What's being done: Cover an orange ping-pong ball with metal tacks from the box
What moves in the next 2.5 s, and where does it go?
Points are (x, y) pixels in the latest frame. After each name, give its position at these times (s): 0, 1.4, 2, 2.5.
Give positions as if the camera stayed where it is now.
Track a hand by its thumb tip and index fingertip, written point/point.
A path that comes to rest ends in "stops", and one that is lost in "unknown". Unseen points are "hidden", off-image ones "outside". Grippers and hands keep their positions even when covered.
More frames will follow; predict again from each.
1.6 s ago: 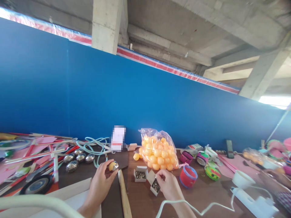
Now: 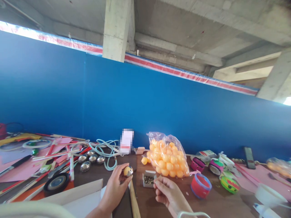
small metal tack: (154, 180) (133, 168) (132, 171) (132, 172)
right hand: (155, 180)/(155, 185) (136, 166)/(137, 169) (134, 166)/(134, 171) (134, 170)/(134, 172)

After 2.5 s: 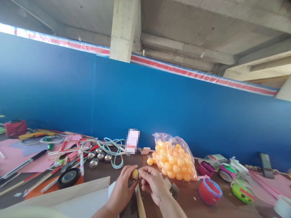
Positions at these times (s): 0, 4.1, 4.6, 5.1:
orange ping-pong ball partly covered with tacks: (135, 174) hidden (137, 182) (136, 182)
black thermos bottle: hidden hidden (158, 159) (179, 173)
left hand: (136, 179)/(139, 167) (135, 185)/(137, 178) (138, 186)/(138, 176) (138, 186)/(137, 175)

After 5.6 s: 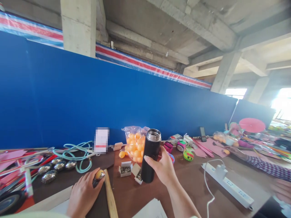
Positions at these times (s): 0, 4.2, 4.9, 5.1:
black thermos bottle: (151, 156) (160, 164) stops
black round thermos lid: hidden (141, 131) (134, 124) (134, 129)
left hand: (102, 176)/(100, 169) (142, 127)/(140, 125) (138, 125)/(131, 119) (138, 130)/(133, 122)
right hand: (147, 157)/(152, 148) (157, 162)/(164, 158) stops

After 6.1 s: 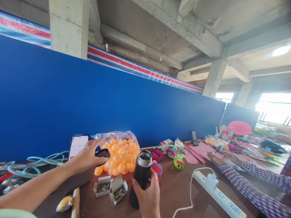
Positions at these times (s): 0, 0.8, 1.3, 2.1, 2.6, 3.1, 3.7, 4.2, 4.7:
black thermos bottle: (149, 177) (160, 173) (168, 173) (145, 176) stops
black round thermos lid: (102, 156) (117, 184) (123, 176) (122, 170) (131, 146) (136, 141) (144, 143) (146, 148) (146, 152)
left hand: (106, 156)/(105, 138) (120, 187)/(120, 182) (126, 180)/(124, 177) (125, 173)/(124, 169) (133, 155)/(133, 139) (142, 143)/(136, 139) (151, 143)/(146, 137) (152, 148)/(147, 141) (149, 152)/(145, 147)

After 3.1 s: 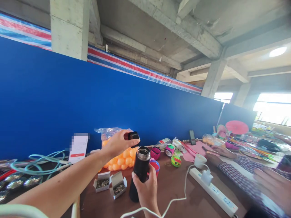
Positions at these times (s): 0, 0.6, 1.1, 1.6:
black round thermos lid: (133, 138) (140, 139) (142, 144) (142, 148)
left hand: (139, 139)/(134, 136) (147, 139)/(142, 134) (148, 143)/(144, 138) (145, 147)/(142, 143)

